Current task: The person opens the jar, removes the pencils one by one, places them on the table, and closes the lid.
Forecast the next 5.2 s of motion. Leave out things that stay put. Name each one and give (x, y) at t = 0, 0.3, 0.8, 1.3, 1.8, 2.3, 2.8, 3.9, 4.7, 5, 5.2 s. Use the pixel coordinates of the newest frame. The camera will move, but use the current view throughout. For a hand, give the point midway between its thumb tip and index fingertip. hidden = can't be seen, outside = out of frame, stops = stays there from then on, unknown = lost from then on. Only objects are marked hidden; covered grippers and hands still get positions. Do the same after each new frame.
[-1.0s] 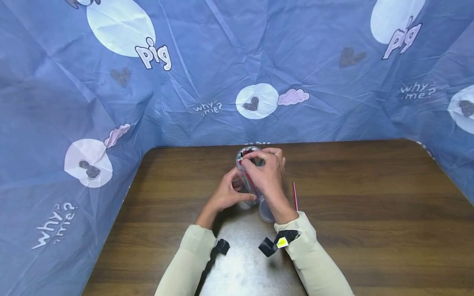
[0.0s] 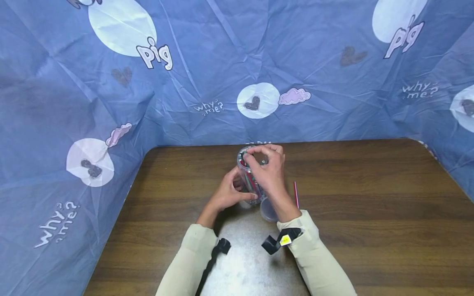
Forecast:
teal pencil: hidden (250, 168) (250, 167) (252, 164) (255, 161) (258, 153) (261, 146) (293, 154) (312, 172) (323, 173) (329, 176)
right hand: (244, 154) (245, 151) (248, 147) (251, 145) (257, 141) (264, 130) (272, 124) (295, 136) (312, 152) (324, 150) (330, 148)

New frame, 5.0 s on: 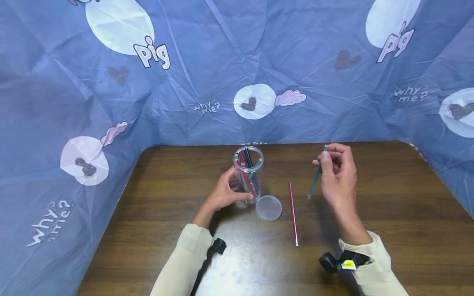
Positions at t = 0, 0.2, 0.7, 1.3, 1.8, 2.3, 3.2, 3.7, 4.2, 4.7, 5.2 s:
teal pencil: (318, 173) (325, 176) (318, 188) (313, 194) (310, 202) (309, 209) (308, 211) stops
right hand: (319, 150) (324, 149) (313, 157) (305, 164) (301, 170) (298, 180) (297, 182) (298, 177) (290, 167) (274, 160) (264, 156)

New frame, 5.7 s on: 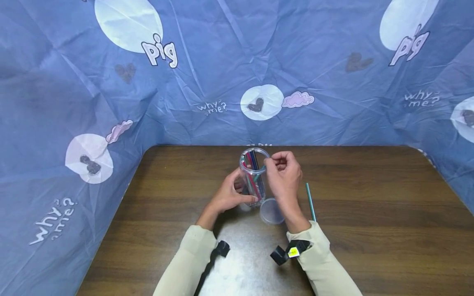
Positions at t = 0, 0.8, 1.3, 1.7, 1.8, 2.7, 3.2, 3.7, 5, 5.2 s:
teal pencil: hidden hidden hidden hidden hidden (257, 171) (257, 172) (258, 171) (264, 163) (267, 158)
right hand: (266, 159) (254, 158) (251, 158) (251, 158) (252, 158) (255, 154) (257, 153) (256, 154) (270, 142) (277, 137)

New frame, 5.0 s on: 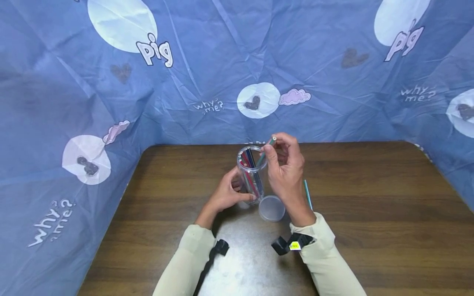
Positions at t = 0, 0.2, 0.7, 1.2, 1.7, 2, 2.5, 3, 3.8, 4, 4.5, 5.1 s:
teal pencil: (260, 161) (263, 156) (292, 139) (303, 149) (313, 165) (319, 170) (325, 178) (334, 196) (330, 204) (330, 205) (327, 209) (324, 210)
right hand: (266, 141) (273, 135) (305, 122) (313, 130) (318, 145) (321, 150) (323, 152) (325, 164) (317, 171) (316, 172) (312, 177) (310, 181)

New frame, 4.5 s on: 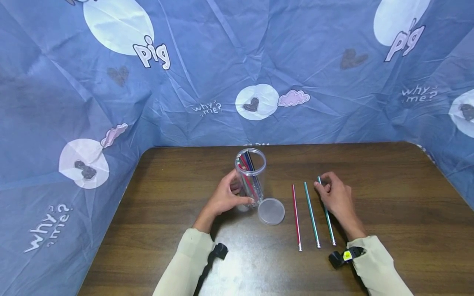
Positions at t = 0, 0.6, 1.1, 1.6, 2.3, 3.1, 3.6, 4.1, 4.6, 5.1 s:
right hand: (312, 178) (310, 182) (310, 184) (311, 185) (311, 184) (303, 165) (284, 161) (269, 158) (261, 158) (250, 156)

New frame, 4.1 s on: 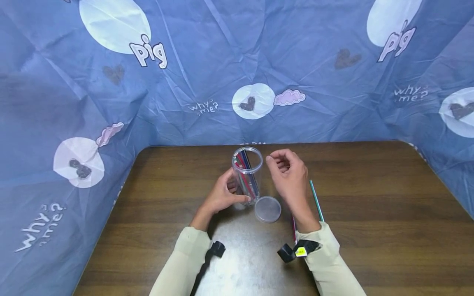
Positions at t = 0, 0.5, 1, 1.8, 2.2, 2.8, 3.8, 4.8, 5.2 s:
red striped pencil: hidden hidden hidden hidden hidden (244, 180) (244, 177) (244, 169) (244, 158)
right hand: (266, 157) (258, 157) (247, 154) (237, 160) (236, 162) (236, 164) (236, 163) (241, 148) (243, 140)

